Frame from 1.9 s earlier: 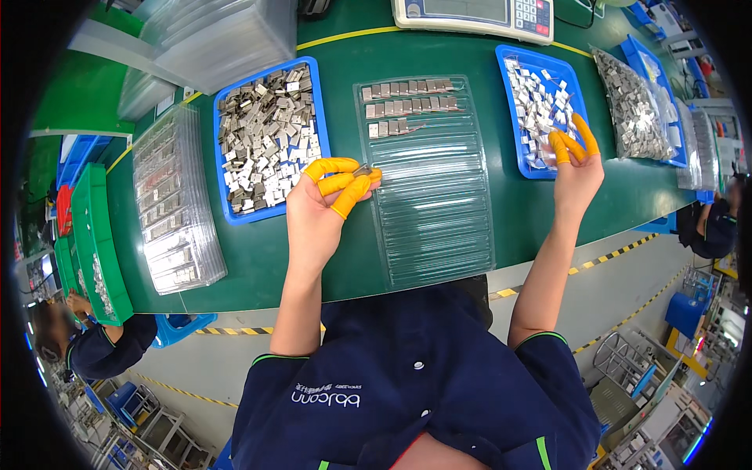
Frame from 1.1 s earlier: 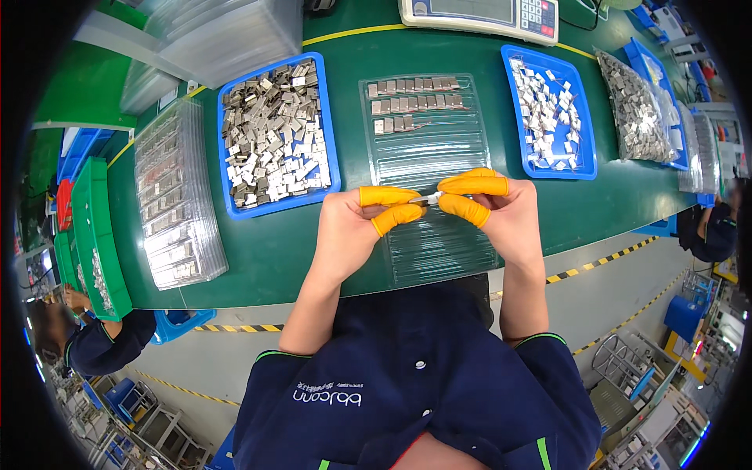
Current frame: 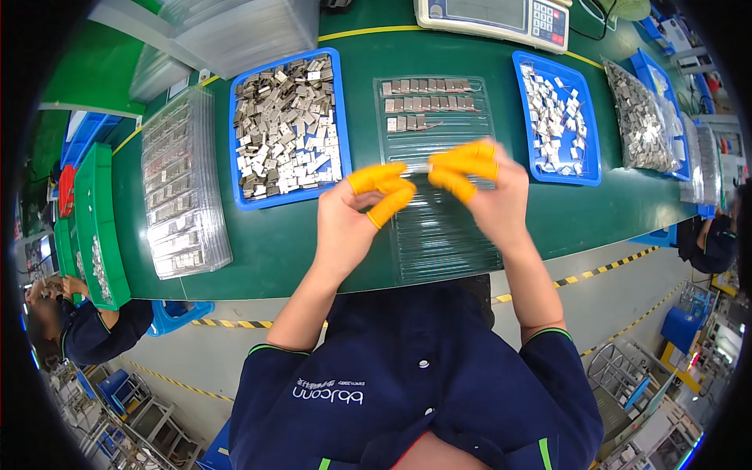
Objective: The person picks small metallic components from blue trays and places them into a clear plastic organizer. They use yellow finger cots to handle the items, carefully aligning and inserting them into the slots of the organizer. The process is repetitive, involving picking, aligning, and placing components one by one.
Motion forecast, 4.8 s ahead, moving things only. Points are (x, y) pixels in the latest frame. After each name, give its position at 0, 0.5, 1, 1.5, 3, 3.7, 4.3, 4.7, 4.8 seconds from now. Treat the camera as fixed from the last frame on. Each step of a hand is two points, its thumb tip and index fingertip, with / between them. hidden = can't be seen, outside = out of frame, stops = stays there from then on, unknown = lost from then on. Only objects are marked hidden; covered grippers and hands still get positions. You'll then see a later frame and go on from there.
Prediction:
silver metal connector shell: (418, 168) (432, 124) stops
silver metal connector shell: hidden hidden hidden hidden (405, 173) (418, 195) (416, 206) (412, 165) (439, 123)
white connector insert: hidden hidden hidden hidden (421, 174) (427, 197) hidden hidden hidden
left hand: (401, 193)/(399, 170) (344, 209)/(344, 194) (318, 155)/(310, 139) (319, 147)/(307, 133) (400, 184)/(396, 168) (409, 203)/(407, 187) (405, 211)/(402, 195) (400, 185)/(392, 163) (394, 187)/(385, 163)
right hand: (441, 175)/(439, 158) (451, 130)/(445, 122) (530, 109)/(532, 93) (554, 149)/(564, 140) (433, 184)/(430, 164) (425, 210)/(425, 184) (417, 219)/(418, 190) (434, 169)/(429, 148) (451, 137)/(447, 122)

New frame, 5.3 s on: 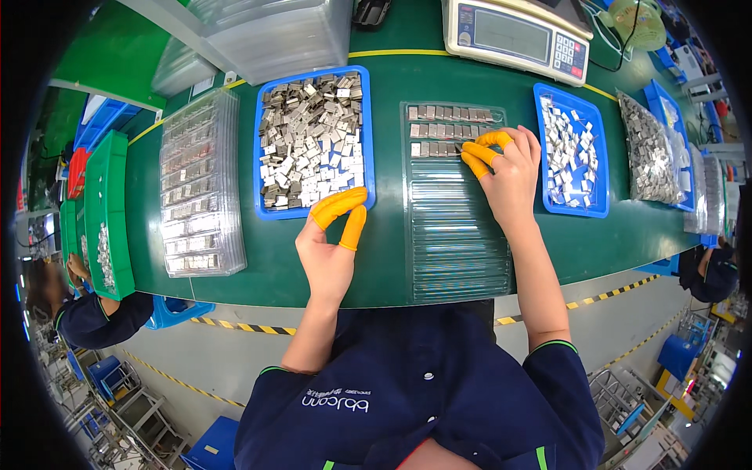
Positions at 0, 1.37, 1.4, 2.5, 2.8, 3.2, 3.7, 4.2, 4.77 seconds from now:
silver metal connector shell: hidden hidden hidden hidden (322, 134) (380, 161) (447, 205) (461, 239) (469, 150)
white connector insert: hidden hidden hidden hidden hidden (570, 148) (456, 204) hidden hidden
left hand: (363, 212)/(359, 198) (431, 246)/(435, 226) (432, 244)/(436, 224) (317, 136)/(307, 135) (316, 141)/(308, 132) (374, 174)/(368, 155) (433, 217)/(435, 198) (444, 244)/(449, 226) (382, 212)/(382, 197)
right hand: (478, 157)/(476, 147) (421, 283)/(405, 223) (418, 283)/(404, 223) (576, 171)/(576, 158) (552, 158)/(560, 151) (566, 162)/(576, 153) (467, 213)/(468, 193) (458, 252)/(454, 223) (480, 158)/(482, 146)

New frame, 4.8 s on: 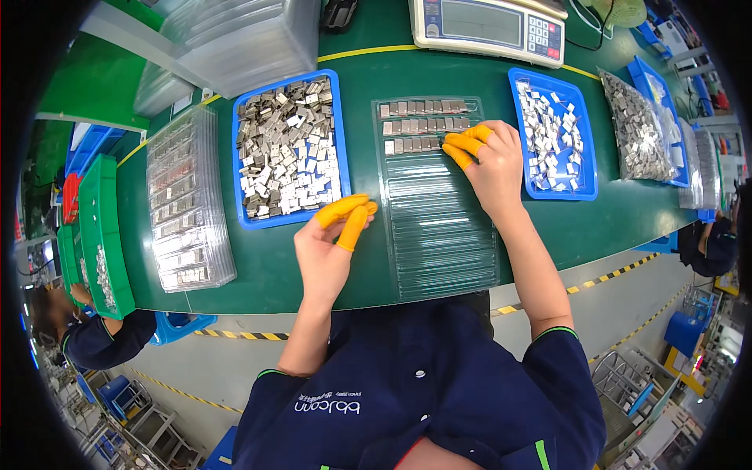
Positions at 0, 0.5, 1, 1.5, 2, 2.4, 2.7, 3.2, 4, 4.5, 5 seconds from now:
silver metal connector shell: hidden hidden (258, 170) (269, 161) (397, 200) (417, 196) (420, 189) (422, 193) (432, 212) (446, 246) (432, 209)
white connector insert: hidden hidden hidden (565, 139) (423, 186) (423, 196) (428, 194) (435, 190) (441, 210) (451, 246) hidden
left hand: (360, 213)/(359, 197) (257, 192)/(247, 182) (259, 179)/(248, 173) (265, 171)/(254, 165) (395, 215)/(376, 203) (414, 211)/(407, 186) (416, 207)/(408, 183) (414, 205)/(410, 183) (421, 221)/(419, 202) (431, 245)/(433, 228) (420, 218)/(420, 200)
right hand: (457, 149)/(457, 137) (530, 144)/(538, 128) (543, 157)/(550, 148) (568, 148)/(573, 139) (423, 199)/(421, 174) (424, 208)/(428, 185) (437, 200)/(439, 180) (445, 199)/(449, 177) (449, 223)/(455, 203) (447, 254)/(441, 231) (436, 220)/(436, 200)

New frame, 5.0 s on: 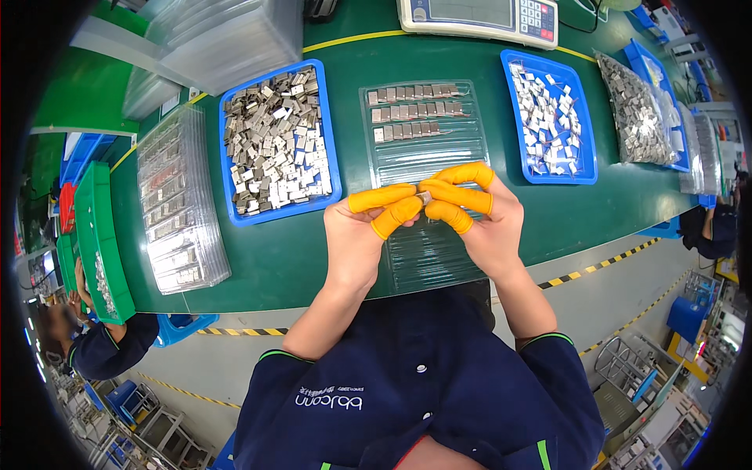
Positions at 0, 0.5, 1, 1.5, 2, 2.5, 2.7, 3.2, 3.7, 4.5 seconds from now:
silver metal connector shell: (424, 197) (451, 127) stops
left hand: (412, 207)/(412, 188) (362, 195)/(328, 149) (313, 183)/(304, 160) (386, 176)/(375, 135) (389, 179)/(371, 143) (397, 186)/(385, 141) (411, 194)/(402, 143) (437, 198)/(425, 139) unknown
right hand: (429, 209)/(428, 187) (463, 136)/(465, 123) (453, 136)/(455, 123) (429, 161)/(427, 132) (398, 170)/(404, 153) (451, 140)/(458, 121) (464, 139)/(472, 126) (458, 140)/(461, 128) unknown

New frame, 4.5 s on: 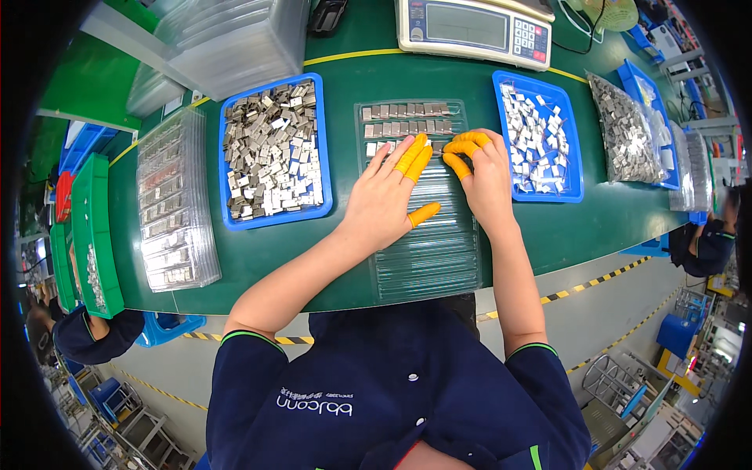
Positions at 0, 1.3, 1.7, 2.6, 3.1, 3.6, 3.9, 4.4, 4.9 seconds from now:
silver metal connector shell: hidden hidden hidden (376, 194) (385, 201) (407, 230) (409, 218) (446, 144) (442, 145)
white connector insert: hidden hidden hidden (418, 196) (400, 203) hidden hidden hidden hidden
right hand: (456, 160)/(456, 146) (530, 157)/(541, 147) (536, 156)/(547, 151) (429, 202)/(425, 178) (410, 214)/(410, 193) (410, 237)/(406, 222) (413, 230)/(414, 213) (461, 154)/(459, 140) (505, 142)/(508, 128)

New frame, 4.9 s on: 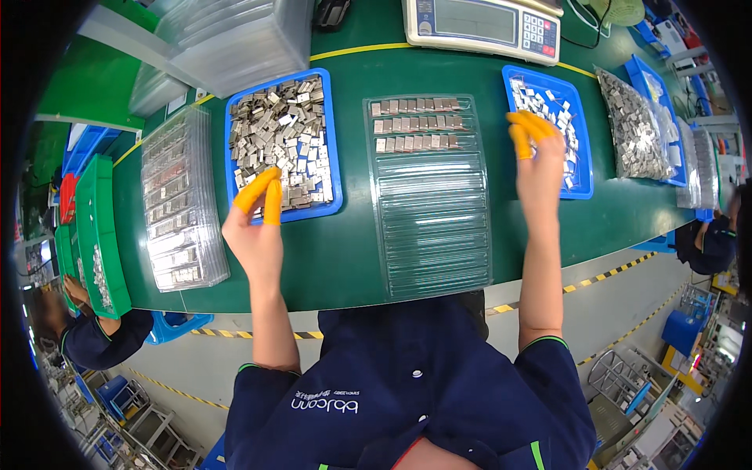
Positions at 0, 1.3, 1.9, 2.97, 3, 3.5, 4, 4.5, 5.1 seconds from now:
silver metal connector shell: hidden hidden (302, 144) (421, 184) (422, 185) (436, 228) (429, 186) (434, 196) (446, 192)
white connector insert: hidden (547, 142) (549, 143) (433, 184) (432, 184) hidden hidden hidden hidden
left hand: (275, 187)/(268, 172) (315, 161)/(298, 155) (302, 154)/(292, 148) (413, 193)/(408, 172) (415, 194)/(409, 174) (425, 232)/(425, 210) (426, 202)/(422, 175) (428, 209)/(430, 180) (433, 204)/(443, 181)
right hand: (515, 138)/(518, 123) (552, 144)/(557, 139) (547, 154)/(555, 147) (439, 195)/(439, 181) (439, 197)/(438, 183) (439, 244)/(437, 217) (442, 207)/(448, 189) (457, 207)/(453, 191) (461, 206)/(460, 191)

